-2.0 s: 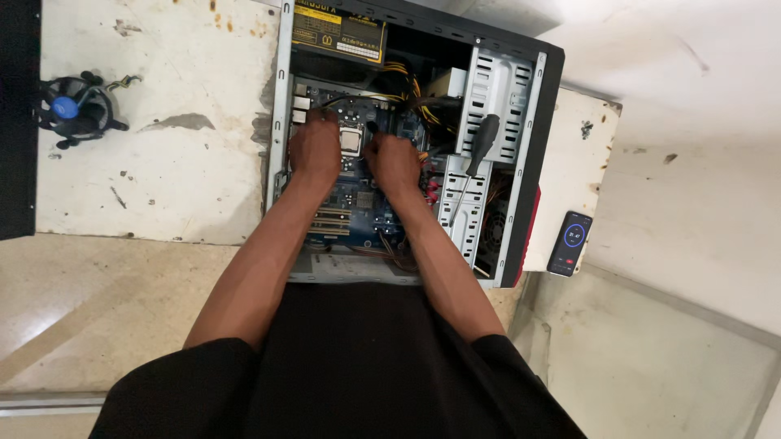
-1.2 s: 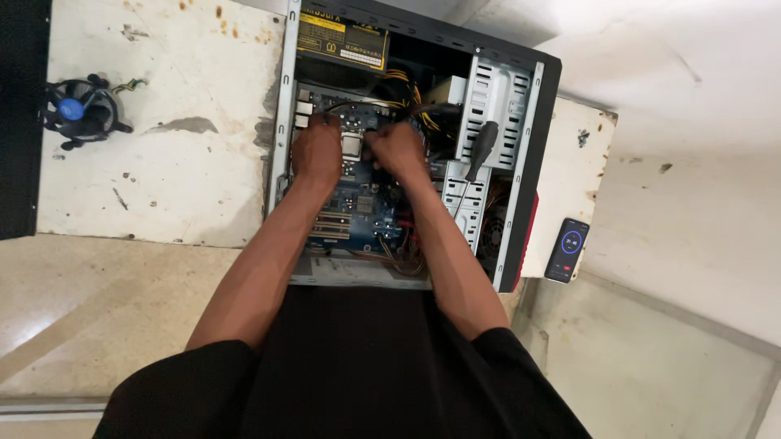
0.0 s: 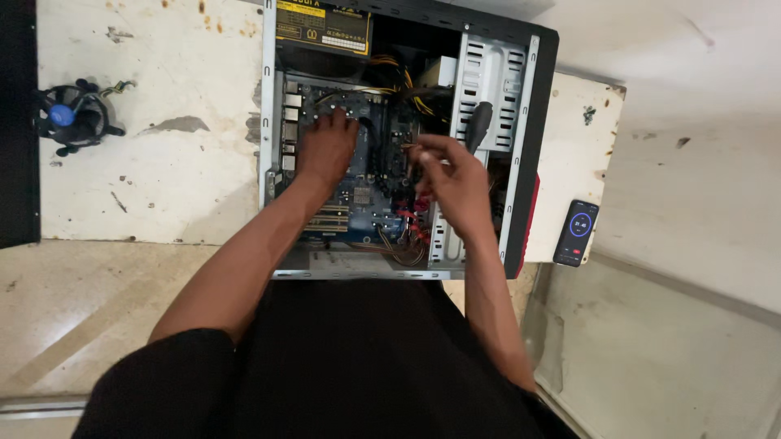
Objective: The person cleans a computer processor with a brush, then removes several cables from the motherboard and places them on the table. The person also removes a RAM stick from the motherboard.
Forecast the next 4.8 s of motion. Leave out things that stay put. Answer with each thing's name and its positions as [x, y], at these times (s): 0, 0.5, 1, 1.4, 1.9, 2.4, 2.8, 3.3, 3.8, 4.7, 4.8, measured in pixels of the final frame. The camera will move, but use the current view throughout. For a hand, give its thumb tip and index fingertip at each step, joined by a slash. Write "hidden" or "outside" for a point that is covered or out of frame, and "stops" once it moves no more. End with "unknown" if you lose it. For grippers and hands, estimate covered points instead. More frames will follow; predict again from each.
square computer processor: [348, 137] [348, 137] [348, 137] [348, 137] [348, 137] [348, 137] [348, 137] [347, 134] [351, 136] [366, 149] [369, 155]
left hand: [344, 141]/[348, 125] [334, 131]/[341, 130] [334, 123]/[341, 120] [345, 121]/[333, 125] [331, 127]/[340, 132] [346, 123]/[335, 120] [334, 131]/[341, 126] [334, 119]/[329, 87] [340, 140]/[346, 121] [371, 154]/[364, 146] [366, 158]/[364, 148]
right hand: [427, 159]/[419, 140] [422, 174]/[412, 161] [352, 170]/[344, 156] [351, 166]/[345, 155] [349, 159]/[346, 147] [349, 166]/[345, 153] [354, 152]/[352, 133] [451, 152]/[451, 123] [503, 187]/[501, 168] [460, 134]/[500, 105] [461, 134]/[485, 119]

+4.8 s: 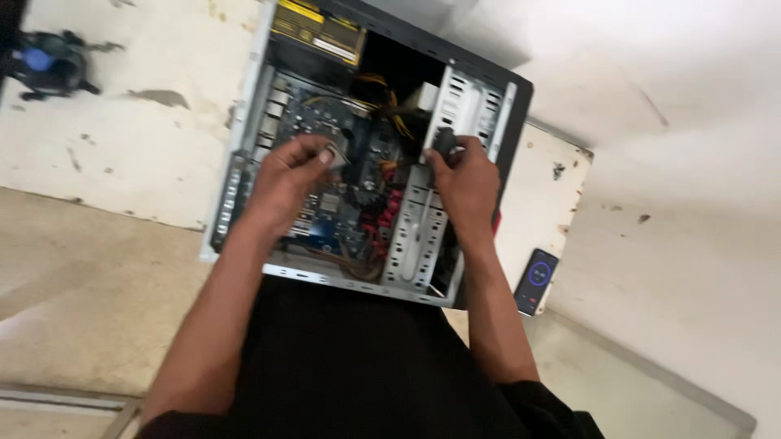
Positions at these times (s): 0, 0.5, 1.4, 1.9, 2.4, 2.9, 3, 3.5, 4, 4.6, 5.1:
square computer processor: [334, 155] [317, 158] [282, 163] [320, 169] [332, 170] [327, 172] [326, 172] [322, 174] [332, 190] hidden hidden
orange-handled brush: hidden hidden [593, 206] [399, 216] [374, 220] [379, 210] [382, 203] [333, 232] [346, 230] [374, 201] [415, 190]
left hand: [329, 154]/[330, 145] [286, 128]/[312, 128] [268, 123]/[318, 130] [299, 122]/[358, 135] [315, 128]/[373, 139] [286, 124]/[377, 146] [289, 123]/[376, 146] [272, 120]/[362, 136] [283, 133]/[371, 153] [291, 132]/[378, 156] [324, 143]/[355, 162]
right hand: [428, 154]/[453, 145] [475, 160]/[486, 154] [564, 237]/[618, 216] [394, 225]/[380, 208] [334, 215]/[344, 177] [342, 196]/[335, 166] [352, 195]/[348, 166] [319, 210]/[296, 187] [316, 222]/[298, 195] [338, 199]/[341, 173] [381, 179]/[390, 150]

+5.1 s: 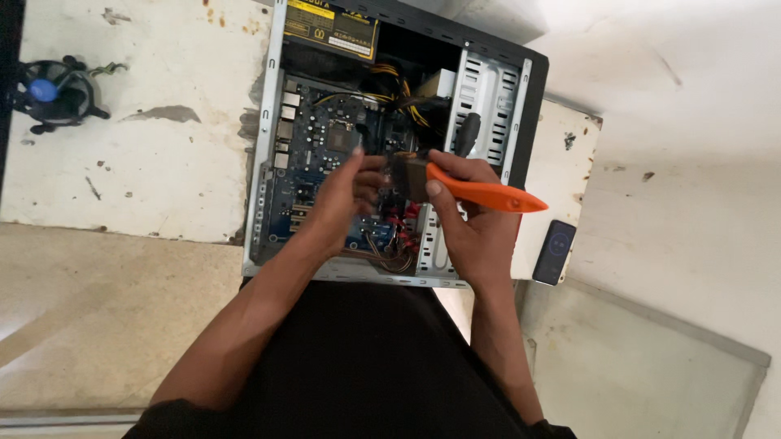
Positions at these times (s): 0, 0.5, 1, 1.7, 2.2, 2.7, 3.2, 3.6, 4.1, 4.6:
square computer processor: hidden [347, 170] [371, 180] [368, 174] [365, 176] [369, 178] [372, 178] [370, 175] [383, 183] [380, 182]
orange-handled brush: [466, 190] [443, 202] [419, 207] [400, 223] [413, 204] [424, 189] [438, 185] [464, 192] [462, 184] [451, 176]
left hand: [357, 149]/[384, 163] [349, 176]/[362, 154] [342, 154]/[392, 158] [338, 147]/[395, 152] [338, 150]/[393, 154] [335, 150]/[392, 154] [349, 159]/[388, 155] [368, 185]/[377, 145] [370, 194]/[388, 156] [375, 201]/[389, 157]
right hand: [430, 183]/[437, 153] [408, 199]/[416, 170] [383, 210]/[384, 182] [367, 214]/[360, 194] [383, 195]/[381, 169] [394, 178]/[394, 151] [402, 176]/[403, 151] [428, 184]/[433, 154] [428, 177]/[435, 150] [417, 179]/[422, 156]

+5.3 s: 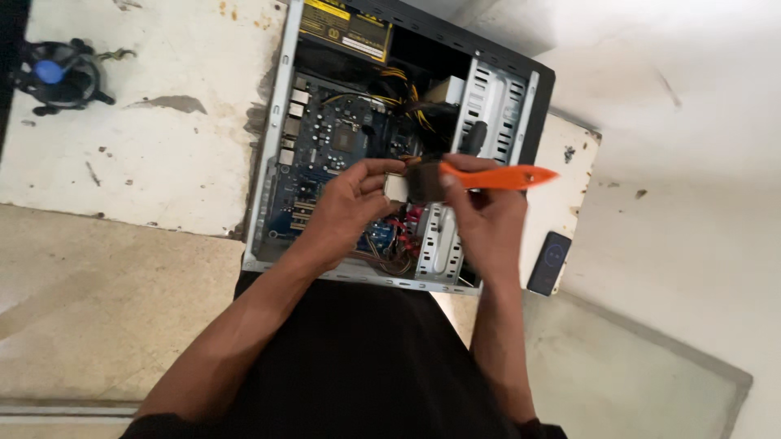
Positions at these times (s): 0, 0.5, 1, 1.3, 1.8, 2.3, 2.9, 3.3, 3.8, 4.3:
square computer processor: [397, 188] [146, 94] [111, 121] [109, 122] [119, 118] [112, 122] stops
orange-handled brush: [481, 178] [520, 200] [520, 197] [571, 188] [502, 155] [489, 152] stops
black-handled screwdriver: [473, 143] [473, 143] [473, 143] [473, 143] [473, 143] [473, 143] [500, 149] [489, 147] [498, 160] [474, 184]
black data cable: hidden [375, 169] [375, 169] [375, 169] [375, 169] [375, 169] [375, 171] [376, 176] [378, 219] [398, 190]
left hand: [387, 199]/[399, 163] [153, 120]/[133, 78] [105, 130]/[92, 114] [100, 133]/[92, 120] [116, 123]/[106, 102] [321, 130]/[327, 106] [381, 177]/[379, 171] [395, 191]/[372, 172] [373, 223]/[396, 214] [399, 171]/[399, 156]
right hand: [445, 177]/[449, 156] [489, 192]/[490, 179] [491, 189]/[491, 178] [547, 181]/[572, 161] [498, 183]/[513, 150] [485, 175]/[500, 160] [456, 174]/[482, 160] [459, 173]/[490, 153] [476, 180]/[497, 162] [455, 203]/[481, 180]

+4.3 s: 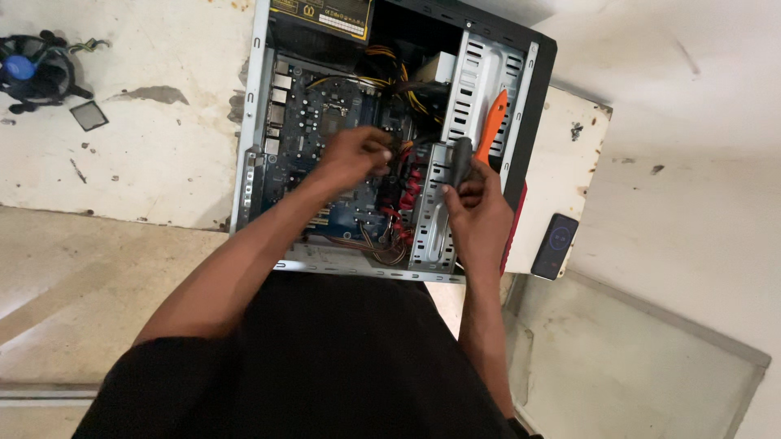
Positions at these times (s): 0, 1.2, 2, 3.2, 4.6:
coiled red cable: [411, 188] [411, 188] [411, 188] [374, 170] [365, 173]
black data cable: [390, 177] [373, 179] [388, 182] [410, 211] [406, 208]
left hand: [389, 157]/[389, 141] [373, 159]/[373, 163] [385, 169]/[389, 155] [368, 193]/[387, 170] [356, 193]/[372, 178]
right hand: [447, 190]/[474, 164] [443, 196]/[471, 169] [405, 195]/[419, 152] [443, 219]/[442, 196] [439, 213]/[434, 190]

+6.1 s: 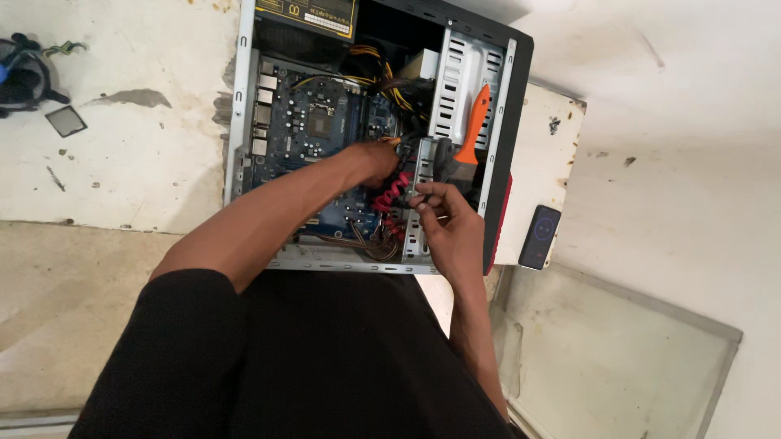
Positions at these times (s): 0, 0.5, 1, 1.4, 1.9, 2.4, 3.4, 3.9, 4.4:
coiled red cable: [390, 193] [393, 194] [392, 193] [393, 195] [392, 193] [389, 192] [376, 186] [338, 209] [343, 216]
black data cable: [411, 202] [412, 202] [412, 199] [413, 198] [414, 196] [409, 197] [395, 188] hidden hidden
left hand: [388, 164]/[386, 166] [394, 170]/[390, 168] [385, 181]/[380, 175] [393, 185]/[386, 177] [386, 185]/[380, 179] [376, 181]/[374, 174] [380, 216]/[387, 184] [328, 238]/[341, 213] [331, 246]/[353, 204]
right hand: [423, 206]/[416, 187] [427, 203]/[420, 185] [426, 199]/[419, 181] [428, 197]/[420, 179] [433, 194]/[426, 176] [428, 196]/[421, 180] [410, 183]/[405, 176] [376, 179]/[380, 176] [366, 169]/[386, 171]

